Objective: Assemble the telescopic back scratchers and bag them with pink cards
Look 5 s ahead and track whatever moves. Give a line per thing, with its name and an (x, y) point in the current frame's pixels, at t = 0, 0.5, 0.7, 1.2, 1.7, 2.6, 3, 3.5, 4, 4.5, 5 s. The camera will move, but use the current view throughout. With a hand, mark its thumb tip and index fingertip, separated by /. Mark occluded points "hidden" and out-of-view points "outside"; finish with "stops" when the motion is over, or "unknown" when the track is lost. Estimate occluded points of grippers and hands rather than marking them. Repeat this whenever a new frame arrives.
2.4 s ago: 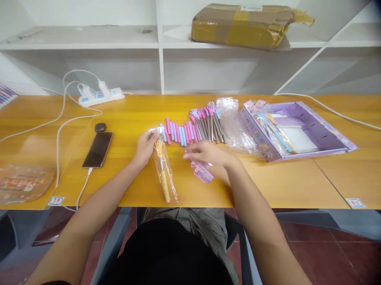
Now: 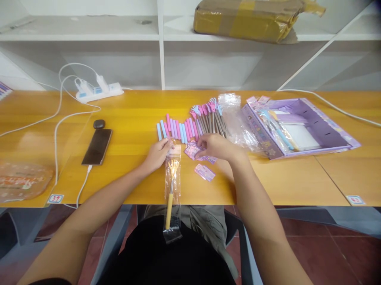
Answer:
pink card: (196, 147) (197, 137) (186, 139) (183, 139) (178, 144) (178, 143) (178, 145) (177, 148) stops
left hand: (173, 140)/(171, 150) (175, 140)/(173, 150) (177, 141)/(176, 149) (181, 151)/(179, 149) (180, 151)/(181, 144) (179, 150)/(180, 147) (181, 151)/(181, 147) (181, 149)/(180, 147) stops
right hand: (196, 156)/(200, 148) (193, 139)/(196, 139) (188, 139)/(188, 140) (184, 138)/(186, 133) (184, 143)/(178, 139) (180, 143)/(181, 139) (181, 147)/(176, 144) (183, 145)/(179, 145) (182, 148)/(179, 147) (183, 148)/(181, 149) (182, 148)/(178, 146)

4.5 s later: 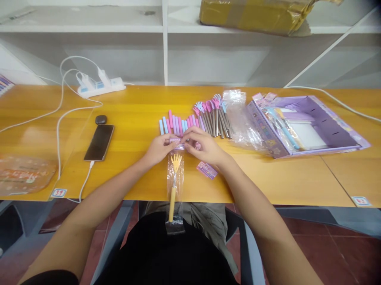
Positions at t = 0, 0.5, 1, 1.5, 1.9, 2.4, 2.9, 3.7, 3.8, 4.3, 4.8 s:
yellow back scratcher in clear bag: (174, 186) (173, 187) (174, 188) (168, 181) (166, 181) (168, 180) (166, 179) (189, 127) (242, 89) (283, 120) (289, 124)
pink card: (177, 144) (178, 145) (178, 145) (179, 141) (178, 142) (179, 139) (179, 139) (186, 90) (248, 41) (269, 98) hidden
light blue handle grip: (161, 127) (161, 127) (161, 127) (161, 127) (161, 127) (161, 127) (161, 127) (161, 127) (161, 127) (161, 127) (151, 132)
left hand: (182, 144)/(181, 141) (182, 145)/(181, 142) (182, 145)/(181, 142) (182, 145)/(182, 143) (182, 146)/(182, 143) (180, 139)/(182, 140) (179, 138)/(180, 142) (165, 125)/(163, 124) (166, 125)/(166, 126) (171, 131)/(171, 133) (158, 126)/(159, 124)
right hand: (185, 145)/(183, 146) (184, 146)/(181, 143) (186, 142)/(179, 140) (187, 142)/(178, 140) (185, 142)/(182, 140) (181, 141)/(181, 131) (180, 142)/(178, 135) (180, 146)/(183, 148) (217, 118)/(219, 122) (283, 133)/(293, 130) (290, 119)/(290, 123)

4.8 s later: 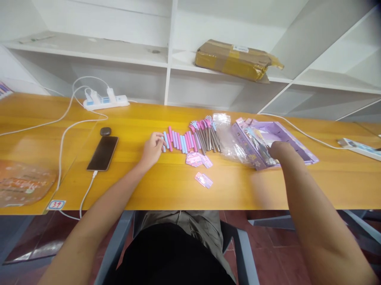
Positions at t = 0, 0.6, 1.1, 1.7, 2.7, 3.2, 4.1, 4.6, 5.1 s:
light blue handle grip: (163, 144) (162, 141) (163, 142) (168, 143) (182, 150) (181, 150) (180, 149) (180, 151) (178, 153)
telescopic rod with blue claw: hidden hidden hidden (209, 134) (209, 141) (209, 141) (204, 141) (201, 145) (199, 147)
left hand: (162, 140)/(163, 137) (160, 145)/(161, 142) (159, 144)/(158, 146) (165, 143)/(163, 147) (177, 151)/(180, 149) (177, 151)/(181, 150) (176, 150)/(181, 146) (176, 153)/(180, 149) (176, 154)/(180, 151)
right hand: (266, 139)/(266, 142) (219, 134)/(218, 138) (201, 140)/(203, 139) (204, 140)/(205, 140) (208, 135)/(205, 141) (205, 139)/(201, 142) (231, 125)/(220, 129) (217, 131)/(214, 137) (212, 133)/(210, 140)

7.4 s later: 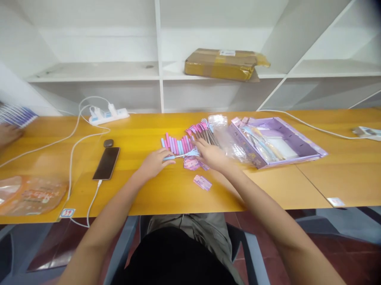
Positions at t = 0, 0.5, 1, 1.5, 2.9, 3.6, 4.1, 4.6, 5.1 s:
light blue handle grip: (167, 159) (171, 164) (123, 167) (129, 174) (164, 176) (113, 175) (116, 173) (126, 172) (167, 178)
telescopic rod with blue claw: (186, 155) (189, 163) (205, 168) (206, 176) (187, 177) (195, 177) (194, 171) (205, 168) (186, 178)
left hand: (174, 160)/(174, 157) (175, 167)/(173, 168) (127, 169)/(128, 166) (131, 176)/(134, 173) (172, 178)/(164, 177) (113, 174)/(111, 179) (121, 176)/(118, 175) (131, 174)/(130, 172) (173, 179)/(170, 181)
right hand: (193, 154)/(190, 144) (202, 163)/(199, 162) (294, 170)/(283, 169) (288, 183)/(277, 177) (205, 180)/(202, 176) (273, 182)/(265, 180) unknown

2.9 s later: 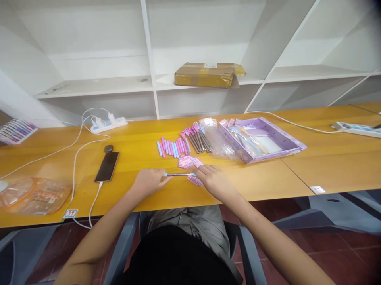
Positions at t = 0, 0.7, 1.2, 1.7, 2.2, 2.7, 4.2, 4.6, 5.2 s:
light blue handle grip: (160, 175) (114, 176) (117, 173) (126, 172) (163, 177) (164, 180) (128, 182) (133, 178) (163, 159)
telescopic rod with blue claw: (182, 174) (188, 174) (188, 169) (197, 165) (180, 175) (180, 179) (202, 182) (204, 178) (178, 154)
left hand: (168, 177)/(160, 177) (114, 175)/(113, 180) (121, 175)/(119, 176) (130, 173)/(129, 173) (169, 177)/(166, 180) (170, 182)/(167, 184) (133, 183)/(132, 182) (137, 179)/(137, 177) (169, 159)/(168, 161)
right hand: (197, 175)/(194, 173) (258, 174)/(252, 173) unknown

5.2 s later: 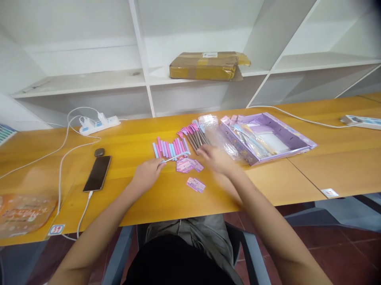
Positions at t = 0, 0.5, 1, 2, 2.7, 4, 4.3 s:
light blue handle grip: (158, 164) (157, 163) (156, 164) (185, 159) (183, 165) (167, 159) (166, 163)
telescopic rod with blue claw: (176, 158) (168, 149) (161, 144) (176, 146) (167, 158) (143, 152) (141, 153)
clear plastic bag: (217, 135) (220, 130) (171, 129) (124, 149) (127, 151) (126, 148) (133, 151)
left hand: (165, 164)/(165, 165) (159, 163)/(160, 156) (163, 162)/(168, 162) (143, 152)/(145, 155) (138, 148)/(140, 152) (138, 147)/(139, 152) (156, 158)/(157, 159)
right hand: (200, 151)/(200, 154) (222, 140)/(229, 136) (175, 151)/(179, 141) (177, 154)/(175, 156) (176, 162)/(173, 162) (176, 165)/(176, 161) (172, 169)/(174, 163)

